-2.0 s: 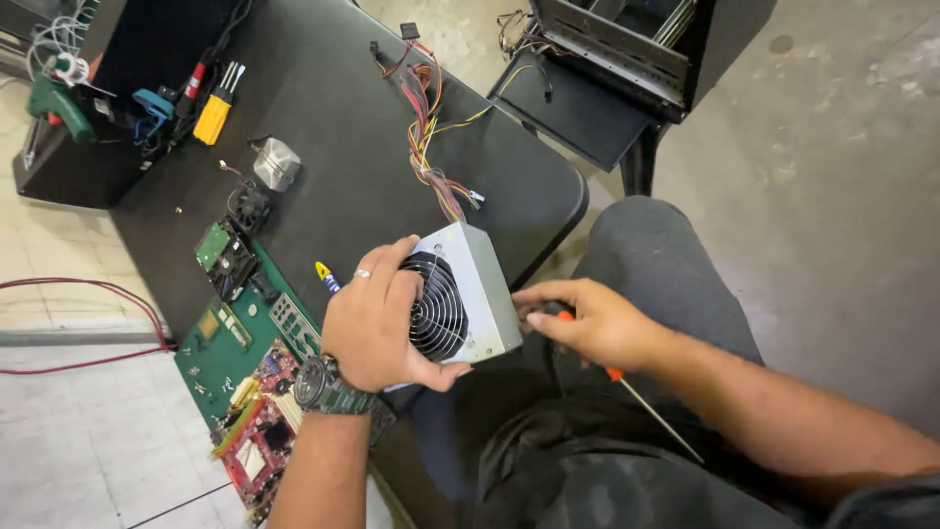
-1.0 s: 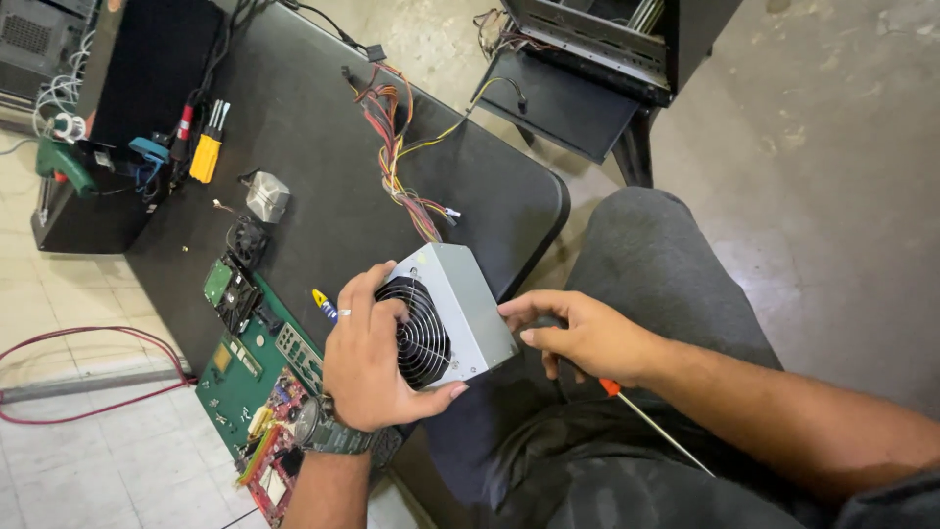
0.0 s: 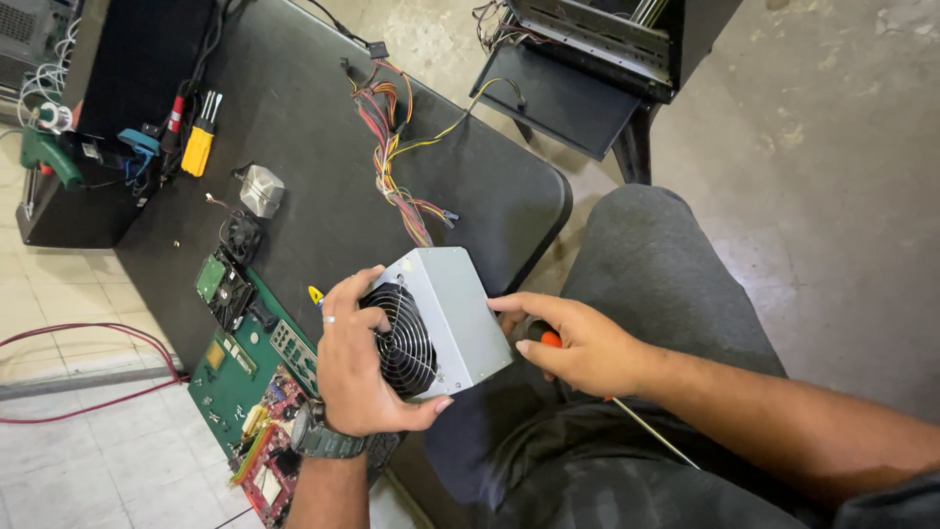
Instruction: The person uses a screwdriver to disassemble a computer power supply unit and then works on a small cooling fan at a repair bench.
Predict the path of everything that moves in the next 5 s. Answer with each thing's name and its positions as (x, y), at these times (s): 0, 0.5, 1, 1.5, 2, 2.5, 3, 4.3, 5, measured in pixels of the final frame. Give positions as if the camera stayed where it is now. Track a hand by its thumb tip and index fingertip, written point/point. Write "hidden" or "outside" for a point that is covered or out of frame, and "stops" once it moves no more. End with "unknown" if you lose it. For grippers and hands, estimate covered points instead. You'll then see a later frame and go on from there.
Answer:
silver power supply unit with fan grille and cables: (429, 326) (429, 327) (433, 323) (422, 328) (394, 347) (405, 335) (378, 311) stops
orange and black screwdriver: (599, 385) (589, 377) (575, 350) (592, 322) (344, 431) (357, 394) (295, 428) (353, 334) (377, 310)
small dark screw: hidden hidden hidden hidden (467, 381) (438, 386) (397, 399) (395, 364) (378, 378)
left hand: (451, 394)/(384, 329) (465, 389)/(394, 328) (470, 380)/(405, 315) (465, 382)/(396, 313) (454, 397)/(385, 302) (477, 366)/(389, 293) (476, 349)/(383, 282) (462, 324)/(364, 253) (466, 320)/(365, 250)
right hand: (524, 347)/(486, 308) (512, 333)/(485, 281) (510, 328)/(482, 279) (542, 242)/(516, 237) (278, 377)/(356, 328) (278, 339)/(341, 302) (182, 377)/(253, 341) (372, 370)/(300, 274) (357, 291)/(285, 240)

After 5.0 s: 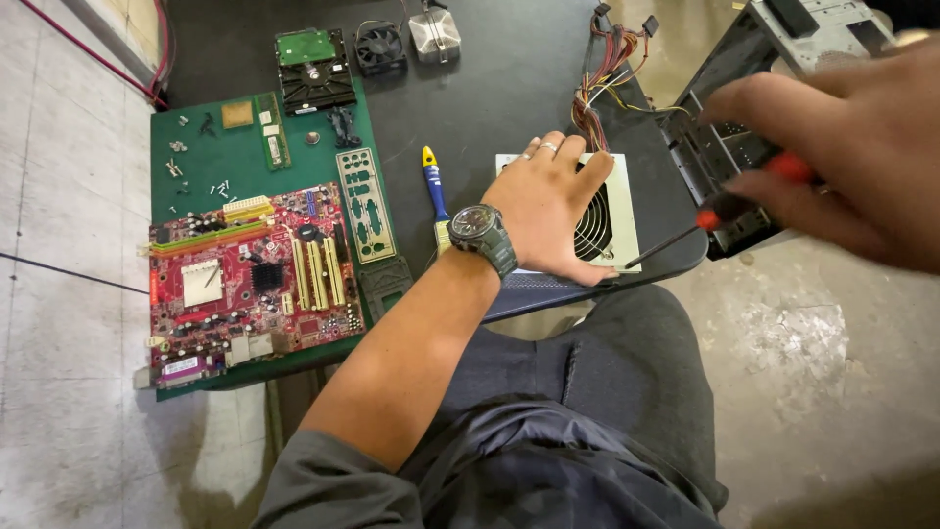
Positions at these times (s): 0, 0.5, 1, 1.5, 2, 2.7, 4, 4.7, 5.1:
orange and black screwdriver: (720, 213) (724, 214) (744, 156) (723, 35) (576, 86) (726, 36) (685, 58) stops
small dark screw: (627, 264) (629, 262) (617, 224) (618, 86) (490, 98) (455, 113) stops
left hand: (607, 283)/(602, 165) (608, 280)/(604, 162) (612, 277)/(604, 160) (610, 275)/(592, 168) (607, 278)/(588, 178) (608, 281)/(584, 184) (609, 277)/(581, 188) (610, 279)/(583, 188) (611, 279)/(589, 182)
right hand: (732, 187)/(708, 102) (768, 186)/(732, 198) (838, 137)/(779, 113) (769, 32)/outside (596, 91)/(602, 59) outside (694, 2)/outside (755, 40)/outside (698, 17)/outside

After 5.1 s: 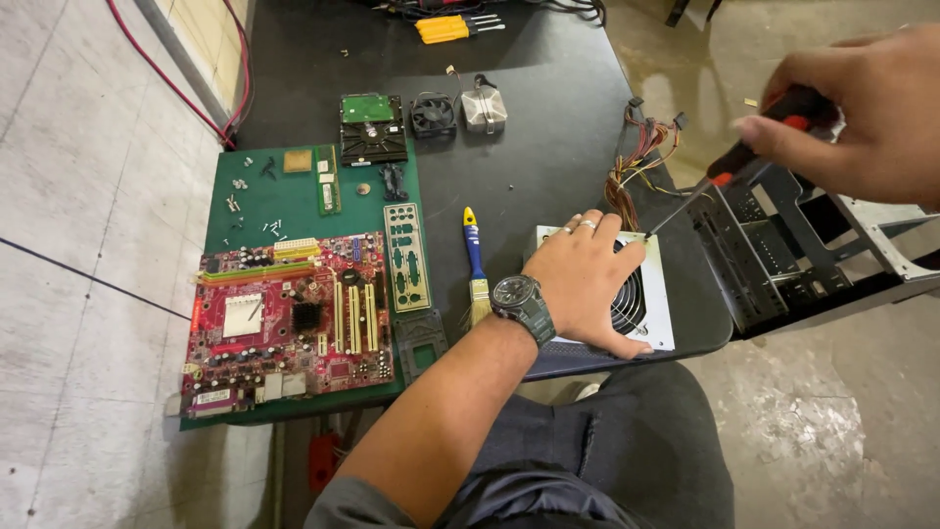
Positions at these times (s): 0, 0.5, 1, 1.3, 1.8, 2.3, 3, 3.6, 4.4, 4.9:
orange and black screwdriver: (728, 166) (730, 166) (739, 162) (740, 170) (744, 163) (694, 123) (580, 154) (591, 147) (602, 137) (900, 216)
small dark screw: (648, 235) (648, 235) (646, 234) (648, 234) (652, 231) (619, 184) (512, 185) (523, 172) (554, 176) (554, 176)
right hand: (741, 130)/(779, 109) (781, 151)/(738, 103) (766, 95)/(763, 51) (794, 146)/(780, 95) (768, 149)/(777, 117) (724, 99)/(733, 80) (599, 148)/(613, 135) (609, 138)/(621, 123) (623, 132)/(633, 113) outside

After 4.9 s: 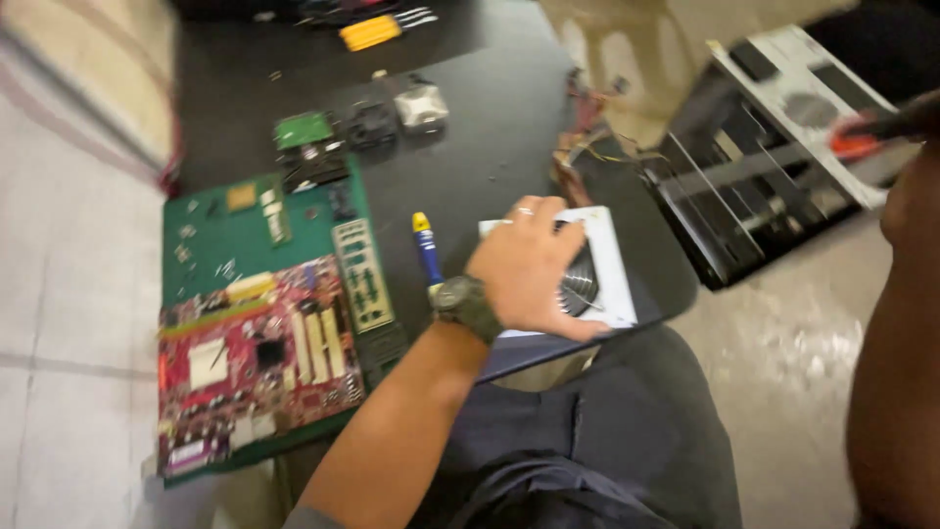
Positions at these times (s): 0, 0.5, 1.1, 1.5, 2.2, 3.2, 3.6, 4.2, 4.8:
orange and black screwdriver: (849, 141) (704, 447) (678, 435) (629, 399) (681, 369) (726, 311) (700, 285) (662, 332) (647, 256)
left hand: (604, 332)/(577, 232) (591, 336)/(561, 258) (591, 334)/(563, 262) (587, 336)/(564, 265) (594, 339)/(568, 265) (602, 350)/(608, 230) (601, 350)/(600, 228) (585, 354)/(591, 227) (593, 356)/(581, 224)
right hand: outside/(912, 103) (668, 355)/(662, 331) (636, 375)/(615, 337) (618, 376)/(608, 354) (656, 306)/(621, 260) (718, 254)/(714, 258) (672, 296)/(691, 286) (666, 349)/(640, 320) (651, 269)/(636, 247)

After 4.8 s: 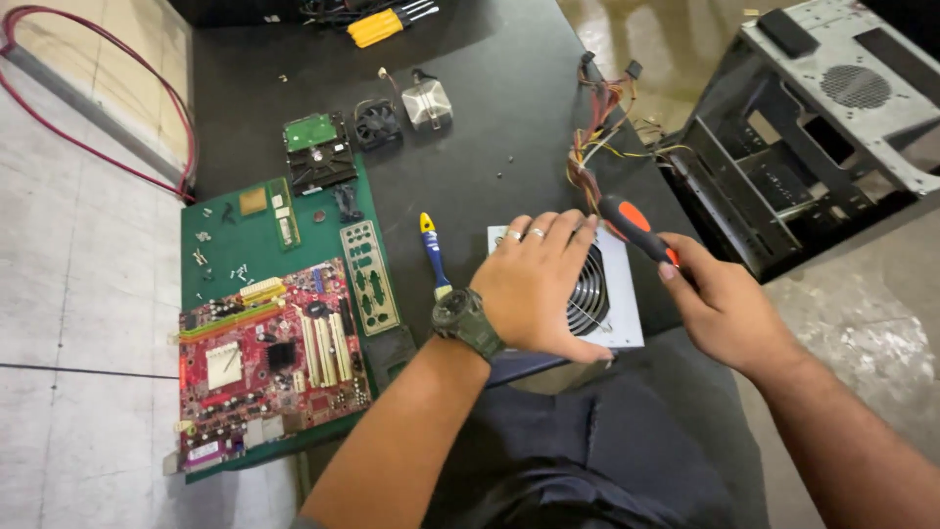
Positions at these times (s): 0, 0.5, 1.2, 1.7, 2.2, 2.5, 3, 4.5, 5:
orange and black screwdriver: (664, 253) (762, 203) (608, 125) (568, 128) (613, 123) (783, 135) (782, 147) (713, 162) (726, 159)
small dark screw: (498, 175) (498, 175) (498, 175) (498, 175) (511, 176) (632, 214) (633, 218) (602, 220) (609, 223)
right hand: (668, 267)/(653, 243) (758, 208)/(738, 216) (626, 96)/(611, 122) (583, 99)/(569, 131) (646, 89)/(621, 119) (787, 124)/(799, 105) (834, 98)/(799, 120) (735, 130)/(725, 138) (757, 120)/(738, 139)

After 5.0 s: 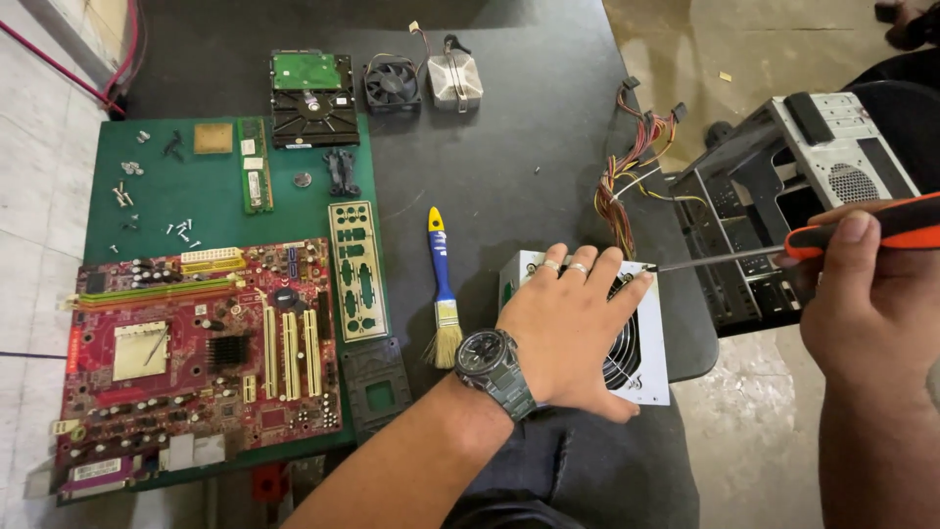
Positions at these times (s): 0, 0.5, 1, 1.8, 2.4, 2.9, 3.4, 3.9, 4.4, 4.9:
orange and black screwdriver: (805, 242) (808, 238) (816, 237) (820, 237) (802, 236) (813, 242) (812, 258) (799, 275) (818, 257) (815, 252)
right hand: (858, 216)/(820, 225) (870, 211)/(819, 224) (892, 210)/(829, 222) (890, 208)/(831, 222) (865, 206)/(817, 226) (879, 216)/(826, 233) (877, 232)/(821, 269) (854, 257)/(811, 296) (876, 229)/(808, 260) (877, 220)/(809, 249)

